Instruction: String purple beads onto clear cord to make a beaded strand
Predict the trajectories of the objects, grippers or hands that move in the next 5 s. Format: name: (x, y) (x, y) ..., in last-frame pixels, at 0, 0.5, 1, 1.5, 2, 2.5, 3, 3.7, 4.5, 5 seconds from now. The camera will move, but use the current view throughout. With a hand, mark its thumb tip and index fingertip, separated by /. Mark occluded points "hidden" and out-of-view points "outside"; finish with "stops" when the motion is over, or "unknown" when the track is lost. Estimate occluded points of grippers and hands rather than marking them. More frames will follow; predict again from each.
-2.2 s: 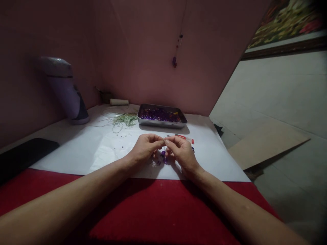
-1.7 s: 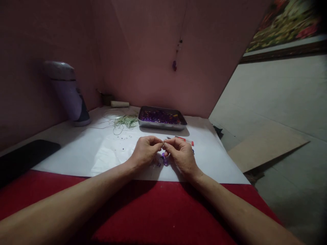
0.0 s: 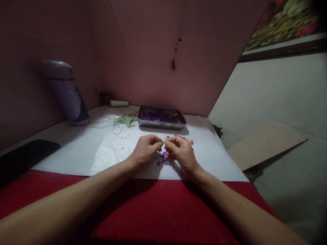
left hand: (164, 144)/(163, 147) (163, 139)/(163, 145) (164, 143)/(163, 144) (165, 141)/(163, 143) (163, 142)/(161, 145) (163, 141)/(162, 140) (160, 141)/(160, 139) (164, 140)/(164, 141) (161, 142)/(161, 146) (162, 140)/(163, 143)

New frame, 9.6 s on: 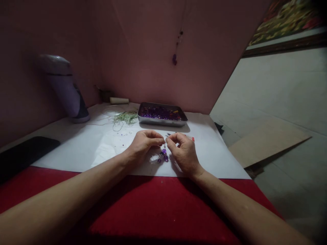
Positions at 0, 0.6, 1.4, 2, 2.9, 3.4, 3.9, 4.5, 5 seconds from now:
left hand: (165, 141)/(162, 140) (167, 142)/(165, 143) (163, 141)/(162, 140) (162, 141)/(160, 136) (163, 141)/(160, 135) (165, 142)/(162, 135) (164, 141)/(161, 134) (163, 141)/(160, 134) (163, 145)/(167, 136)

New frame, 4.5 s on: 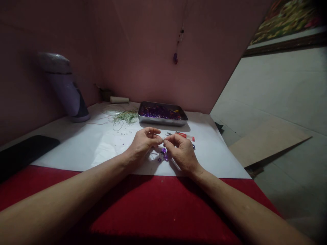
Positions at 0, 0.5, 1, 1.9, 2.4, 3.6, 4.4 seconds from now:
left hand: (164, 141)/(160, 133) (163, 144)/(167, 135) (161, 143)/(168, 139) (163, 139)/(163, 142) (162, 139)/(161, 142) (165, 139)/(164, 140) (166, 139)/(164, 141)

